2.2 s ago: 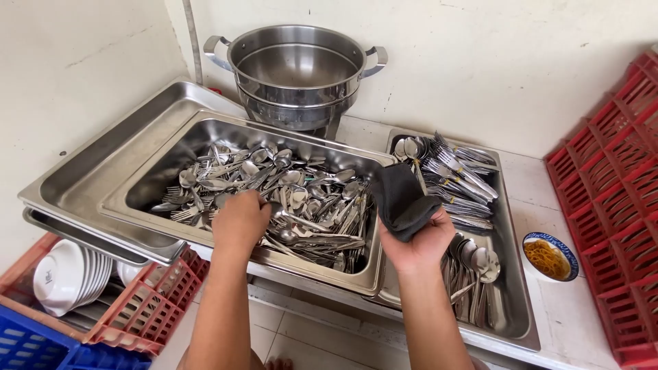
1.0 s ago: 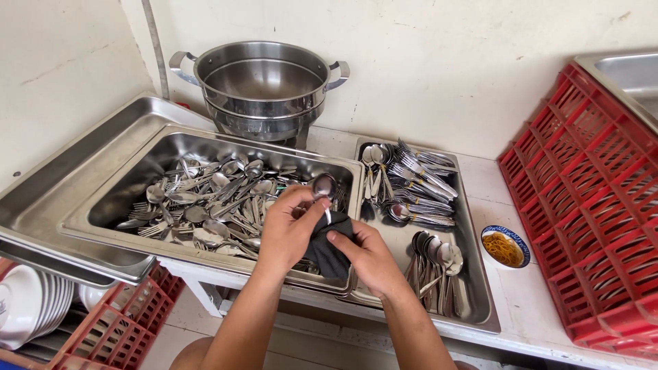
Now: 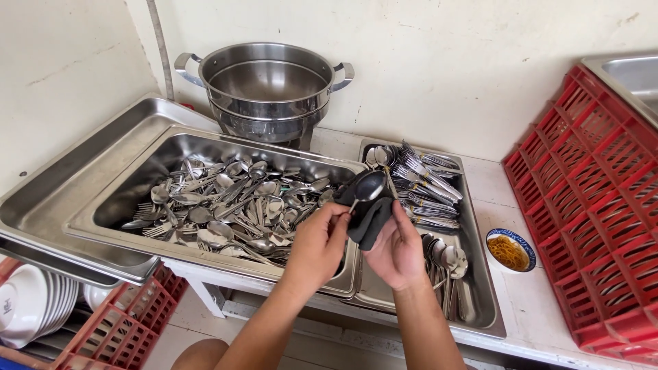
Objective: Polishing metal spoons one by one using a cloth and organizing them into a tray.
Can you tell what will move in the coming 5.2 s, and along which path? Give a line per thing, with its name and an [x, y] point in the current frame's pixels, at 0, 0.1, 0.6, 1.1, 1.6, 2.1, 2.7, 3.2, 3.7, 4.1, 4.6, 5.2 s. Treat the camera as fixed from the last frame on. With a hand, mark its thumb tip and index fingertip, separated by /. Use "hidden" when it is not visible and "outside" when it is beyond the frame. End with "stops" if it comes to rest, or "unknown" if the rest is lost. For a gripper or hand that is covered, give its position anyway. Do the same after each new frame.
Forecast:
dark grey cloth: [368, 213] [368, 215] [394, 205] [384, 203] [431, 196] [432, 195] [427, 195] [410, 198] [415, 201] [434, 194] stops
metal spoon: [357, 201] [358, 203] [375, 226] [369, 227] [406, 229] [406, 231] [404, 230] [391, 231] [394, 228] [403, 230] stops
left hand: [347, 219]/[353, 216] [350, 218]/[355, 216] [368, 237]/[368, 236] [368, 238]/[366, 243] [387, 255]/[392, 264] [383, 259]/[397, 259] [383, 260]/[393, 258] [376, 255]/[385, 255] [371, 251]/[379, 256] [376, 259]/[386, 263] stops
right hand: [394, 199]/[370, 204] [377, 222]/[370, 221] [397, 198]/[394, 199] [382, 207]/[380, 194] [432, 194]/[430, 191] [433, 195]/[435, 186] [423, 201]/[424, 185] [407, 202]/[405, 192] [416, 204]/[414, 192] [432, 199]/[435, 189] stops

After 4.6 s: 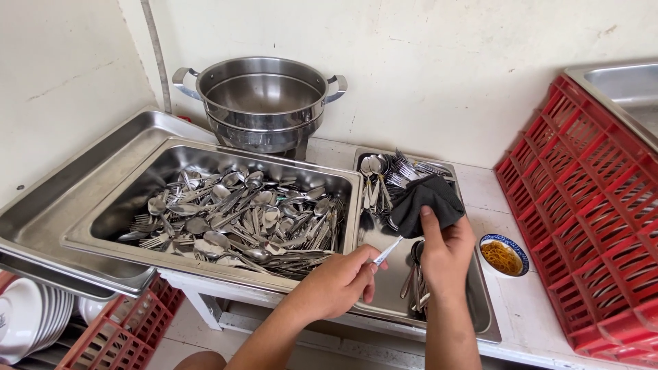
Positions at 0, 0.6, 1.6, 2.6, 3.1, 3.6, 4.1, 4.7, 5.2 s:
dark grey cloth: [427, 202] [428, 201] [426, 203] [432, 206] [423, 204] [435, 203] [444, 201] [430, 203] [379, 222]
metal spoon: [399, 238] [400, 237] [398, 236] [402, 239] [398, 239] [405, 240] [411, 238] [405, 239] [390, 204]
left hand: [373, 268]/[383, 272] [375, 269]/[386, 271] [370, 265]/[382, 269] [374, 265]/[385, 270] [373, 267]/[384, 270] [379, 271]/[390, 273] [383, 271]/[394, 275] [379, 272]/[387, 275] [366, 250]/[377, 247]
right hand: [426, 208]/[429, 198] [428, 205]/[426, 197] [427, 204]/[430, 196] [438, 204]/[436, 200] [426, 206]/[423, 198] [438, 205]/[437, 195] [450, 204]/[447, 194] [433, 203]/[431, 196] [379, 220]/[371, 225]

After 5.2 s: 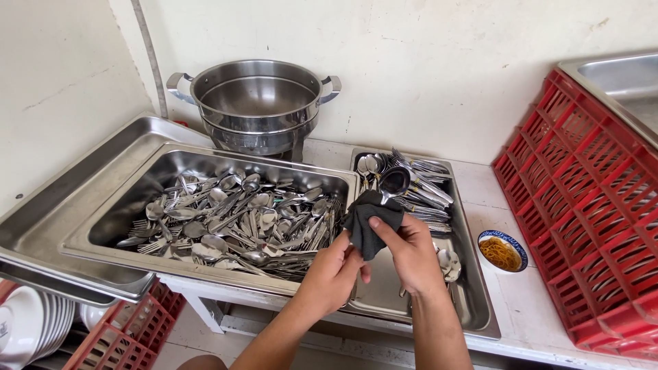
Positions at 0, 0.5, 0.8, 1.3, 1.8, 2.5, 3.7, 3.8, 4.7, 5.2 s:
dark grey cloth: [372, 221] [370, 233] [401, 218] [419, 215] [437, 209] [429, 210] [426, 212] [415, 217] [385, 227] [381, 225]
metal spoon: [382, 202] [383, 210] [394, 223] [391, 233] [405, 241] [399, 237] [395, 236] [387, 234] [385, 218] [381, 215]
left hand: [361, 249]/[372, 246] [365, 256]/[373, 259] [373, 263]/[372, 269] [368, 259]/[367, 265] [373, 271]/[371, 277] [370, 265]/[371, 271] [367, 260]/[367, 267] [364, 255]/[365, 259] [359, 248]/[370, 260] [365, 263]/[360, 263]
right hand: [372, 220]/[364, 224] [372, 237]/[363, 239] [410, 213]/[405, 217] [427, 210]/[421, 206] [451, 202]/[440, 192] [439, 203]/[428, 195] [436, 204]/[427, 196] [423, 210]/[418, 200] [387, 219]/[378, 211] [383, 218]/[378, 209]

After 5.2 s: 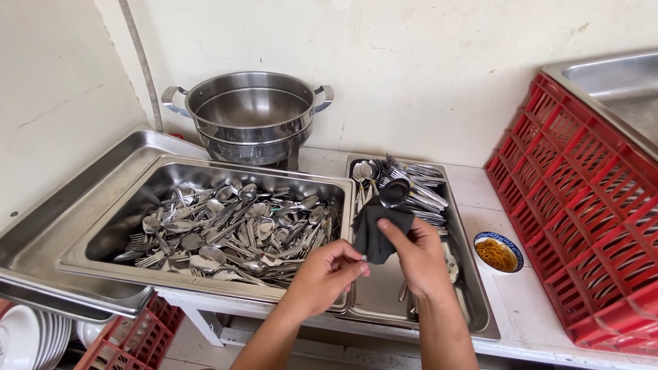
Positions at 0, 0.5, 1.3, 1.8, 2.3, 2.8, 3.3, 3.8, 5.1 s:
dark grey cloth: [380, 230] [406, 215] [424, 207] [426, 207] [413, 214] [429, 207] [373, 236] [429, 206] [402, 215]
metal spoon: [380, 220] [390, 247] [396, 245] [398, 245] [394, 251] [394, 244] [386, 217] [395, 244] [384, 246]
left hand: [365, 268]/[361, 268] [373, 277]/[372, 278] [369, 284]/[369, 284] [370, 287]/[368, 288] [372, 286]/[370, 285] [364, 283]/[364, 287] [362, 271]/[358, 271] [366, 285]/[365, 285] [367, 275]/[366, 277]
right hand: [382, 223]/[378, 215] [407, 213]/[405, 205] [426, 207]/[427, 200] [428, 206]/[427, 201] [411, 210]/[414, 201] [429, 205]/[431, 198] [377, 233]/[370, 240] [434, 204]/[432, 197] [408, 211]/[404, 203]

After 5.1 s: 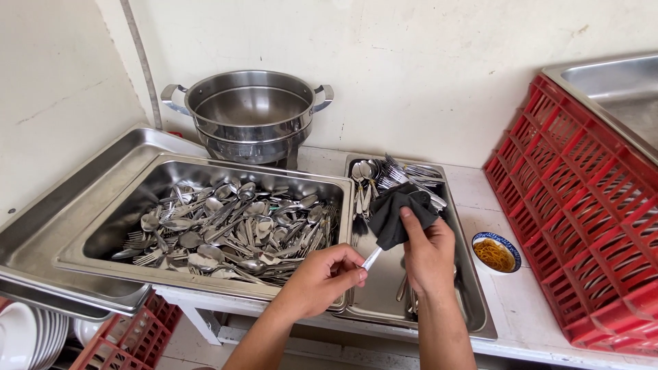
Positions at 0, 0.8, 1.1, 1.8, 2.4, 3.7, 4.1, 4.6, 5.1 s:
dark grey cloth: [400, 214] [419, 209] [406, 217] [364, 233] [420, 209] [413, 211] [423, 209] [409, 217] [376, 235]
metal spoon: [382, 245] [391, 244] [384, 244] [372, 211] [392, 246] [391, 247] [393, 245] [386, 246] [380, 220]
left hand: [365, 274]/[365, 275] [364, 279]/[363, 279] [361, 272]/[360, 272] [352, 260]/[352, 261] [364, 281]/[363, 284] [365, 285]/[362, 285] [363, 285]/[363, 285] [362, 276]/[363, 276] [359, 270]/[358, 268]
right hand: [405, 210]/[402, 202] [420, 208]/[419, 200] [408, 213]/[404, 212] [365, 232]/[355, 232] [423, 207]/[425, 201] [414, 208]/[411, 204] [423, 209]/[424, 198] [412, 218]/[406, 211] [377, 229]/[370, 239]

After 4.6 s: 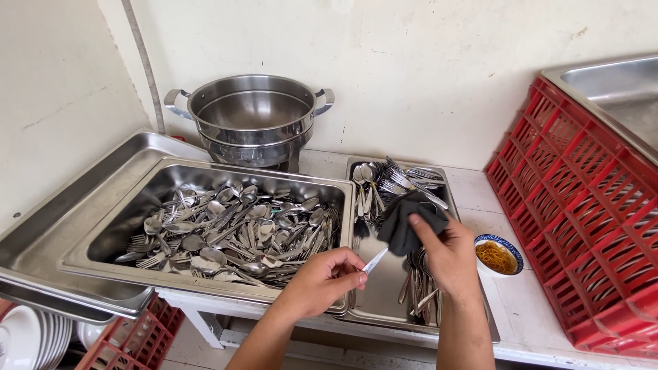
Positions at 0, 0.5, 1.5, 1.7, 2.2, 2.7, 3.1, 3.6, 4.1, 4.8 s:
dark grey cloth: [411, 220] [378, 237] [408, 214] [412, 211] [418, 210] [364, 234] [361, 241] [418, 217] [416, 223] [414, 227]
metal spoon: [388, 249] [382, 223] [388, 247] [388, 246] [389, 244] [372, 216] [376, 221] [391, 245] stops
left hand: [364, 278]/[365, 279] [362, 272]/[361, 270] [364, 281]/[364, 282] [364, 281]/[363, 283] [364, 280]/[364, 281] [349, 258]/[353, 264] [355, 265]/[354, 261] [364, 276]/[358, 279] stops
right hand: [414, 220]/[408, 213] [379, 232]/[372, 242] [413, 211]/[410, 208] [413, 210]/[411, 200] [421, 208]/[420, 201] [367, 230]/[356, 229] [364, 241]/[352, 235] [430, 207]/[418, 197] [428, 210]/[416, 203] [423, 216]/[416, 210]

